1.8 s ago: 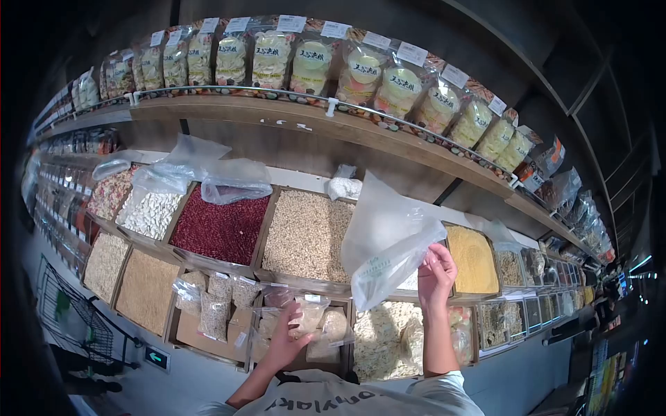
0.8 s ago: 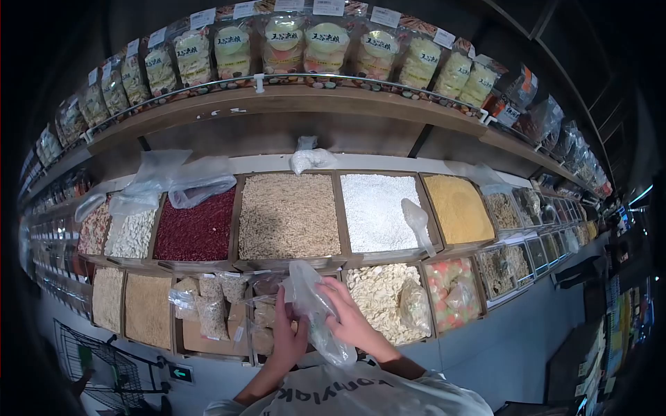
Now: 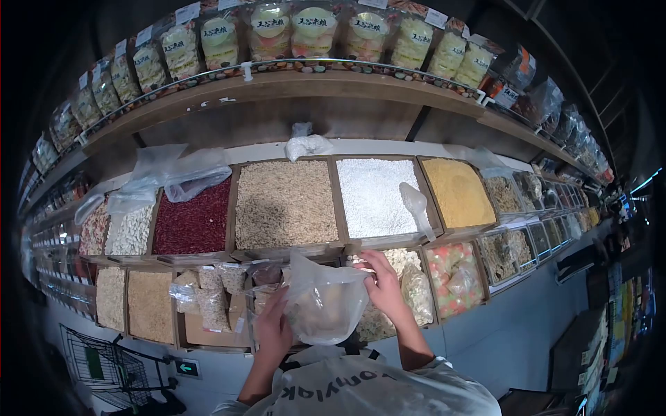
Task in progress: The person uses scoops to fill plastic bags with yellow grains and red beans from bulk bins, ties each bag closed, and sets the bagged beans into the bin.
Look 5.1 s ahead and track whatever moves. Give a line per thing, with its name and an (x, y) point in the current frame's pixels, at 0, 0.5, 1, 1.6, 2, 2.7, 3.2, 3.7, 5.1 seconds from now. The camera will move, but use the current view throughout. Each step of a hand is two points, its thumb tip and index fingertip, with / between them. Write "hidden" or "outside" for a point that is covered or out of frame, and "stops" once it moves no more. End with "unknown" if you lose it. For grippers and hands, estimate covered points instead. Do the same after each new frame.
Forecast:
clear plastic bag: (325, 300) (300, 304) (298, 299) (470, 290) (474, 285) (484, 269) (482, 262) (486, 247) (482, 253)
translucent plastic scoop: (415, 205) (412, 205) (420, 197) (505, 209) (518, 208) (505, 201) (502, 197) (497, 204) (488, 205)
left hand: (281, 317)/(289, 295) (274, 339)/(278, 321) (291, 340)/(297, 322) (453, 330)/(461, 298) (459, 308)/(463, 285) (470, 285)/(466, 263) (472, 270)/(477, 259) (473, 262)/(472, 239) (477, 270)/(481, 264)
right hand: (370, 278)/(360, 259) (424, 229)/(436, 220) (429, 226)/(437, 225) (510, 233)/(511, 230) (540, 220)/(533, 215) (521, 191)/(515, 193) (509, 186)/(505, 190) (506, 200)/(501, 202) (495, 213)/(491, 214)

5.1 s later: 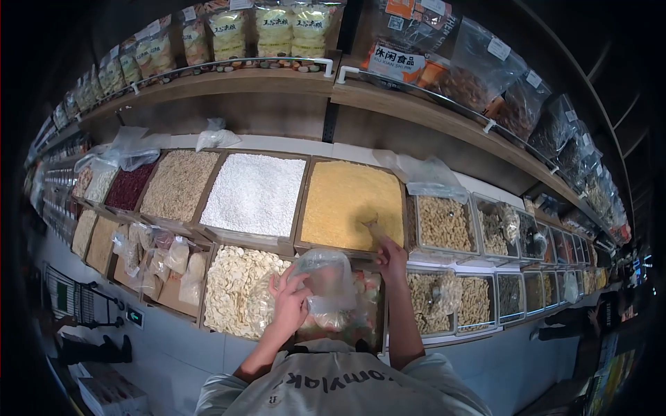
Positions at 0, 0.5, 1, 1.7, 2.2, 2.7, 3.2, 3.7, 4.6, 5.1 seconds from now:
clear plastic bag: (323, 285) (319, 293) (320, 298) (322, 298) (325, 297) (323, 293) (321, 290) (323, 292) (311, 293) (308, 293)
translucent plastic scoop: (373, 226) (372, 224) (373, 218) (373, 217) (372, 220) (362, 250) (339, 290) (325, 293) (380, 246) (393, 225)
left hand: (304, 302)/(312, 297) (299, 303)/(297, 298) (310, 309)/(300, 290) (307, 313)/(320, 306) (306, 299)/(309, 293) (303, 305)/(304, 281) (299, 303)/(298, 277) (295, 305)/(292, 278) (287, 301)/(284, 281) (270, 297)/(252, 281)
right hand: (388, 239)/(381, 239) (395, 241)/(388, 240) (398, 245)/(392, 247) (400, 248)/(393, 249) (408, 251)/(400, 254) (407, 279)/(396, 278) (390, 303)/(380, 301) (375, 302)/(368, 303) (426, 260)/(416, 255) (421, 220)/(414, 222)

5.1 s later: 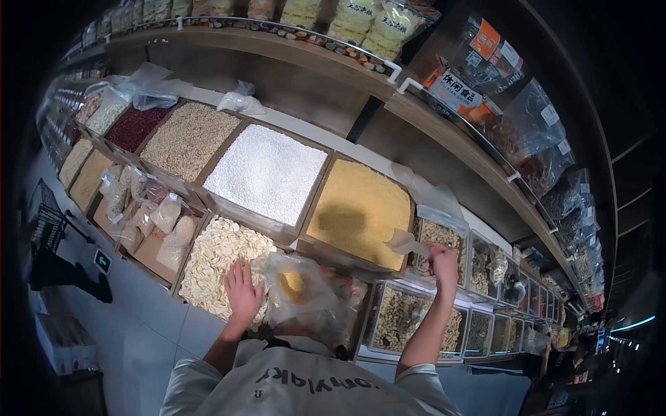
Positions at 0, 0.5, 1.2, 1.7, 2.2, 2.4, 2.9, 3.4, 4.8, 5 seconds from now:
translucent plastic scoop: (404, 243) (402, 241) (386, 235) (387, 237) (388, 228) (388, 221) (393, 221) (395, 221) (324, 287) (319, 290)
right hand: (432, 246)/(424, 246) (432, 246)/(423, 244) (406, 246)/(400, 249) (412, 251)/(401, 248) (415, 254)/(404, 249) (416, 254)/(404, 248) (418, 254)/(408, 246) (420, 255)/(409, 246) (377, 310)/(363, 305) (369, 311)/(357, 306)

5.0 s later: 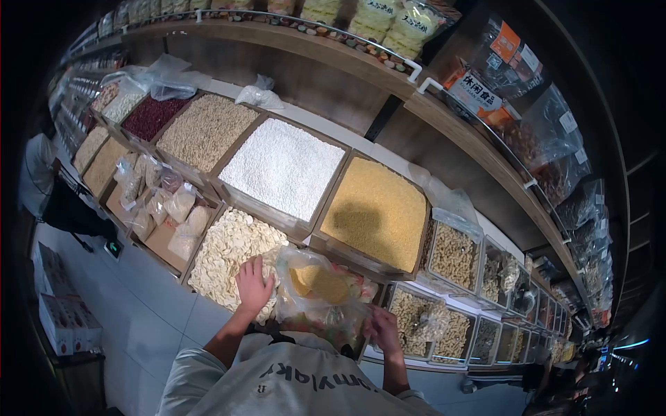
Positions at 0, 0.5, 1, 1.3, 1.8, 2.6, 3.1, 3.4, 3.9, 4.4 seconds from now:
translucent plastic scoop: (329, 287) (323, 288) (349, 287) (422, 257) (412, 247) (391, 231) (391, 231) (390, 232) (391, 222) (393, 221)
right hand: (378, 311)/(367, 306) (352, 310)/(351, 303) (395, 302)/(389, 298) (451, 275)/(444, 274) (438, 255)/(431, 258) (405, 245)/(397, 244) (407, 246)/(398, 243) (410, 248)/(399, 243) (413, 255)/(402, 246) (412, 261)/(403, 254)

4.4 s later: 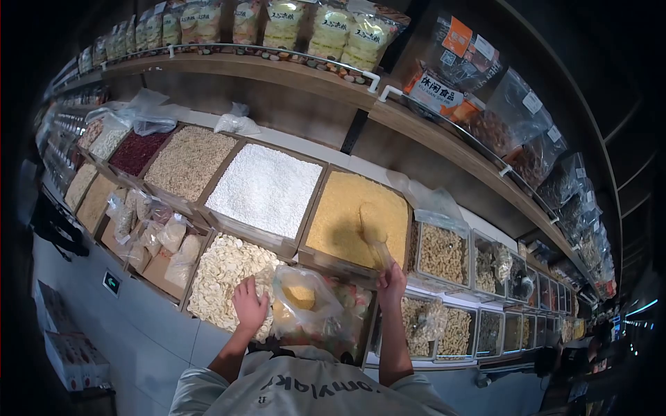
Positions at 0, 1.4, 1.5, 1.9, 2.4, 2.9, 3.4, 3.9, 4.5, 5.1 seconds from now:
translucent plastic scoop: (374, 228) (341, 285) (331, 294) (322, 300) (326, 302) (409, 244) (411, 249) (436, 253) (441, 250) (442, 251)
left hand: (265, 295)/(251, 278) (265, 295)/(251, 277) (265, 295)/(251, 277) (265, 295)/(251, 277) (265, 295)/(250, 277) (265, 295)/(251, 277) (265, 295)/(251, 277) (265, 296)/(252, 277) (266, 297)/(252, 278) (295, 312)/(275, 281)
right hand: (398, 264)/(388, 258) (392, 305)/(378, 301) (384, 307)/(370, 305) (365, 307)/(357, 306) (359, 315)/(354, 308) (413, 284)/(416, 272) (408, 288)/(416, 273) (425, 298)/(434, 282) (432, 289)/(436, 273) (329, 319)/(346, 298)

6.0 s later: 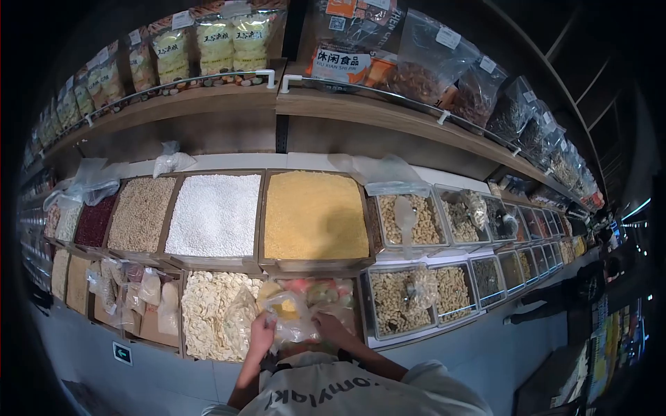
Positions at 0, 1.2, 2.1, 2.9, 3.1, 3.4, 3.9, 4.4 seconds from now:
clear plastic bag: (288, 315) (286, 319) (301, 324) (294, 323) (292, 326) (297, 331) (300, 335) (315, 328)
left hand: (276, 321)/(274, 313) (253, 320)/(249, 324) (270, 323)/(272, 319) (260, 319)/(256, 327) (309, 338)/(301, 316) (284, 319)/(288, 316) (320, 321)/(325, 321) (324, 336)/(319, 306)
right hand: (312, 322)/(311, 315) (307, 310)/(317, 314) (327, 316)/(324, 307) (317, 312)/(324, 313) (297, 327)/(304, 323) (305, 335)/(302, 315) (293, 320)/(296, 312) (311, 300)/(309, 316)

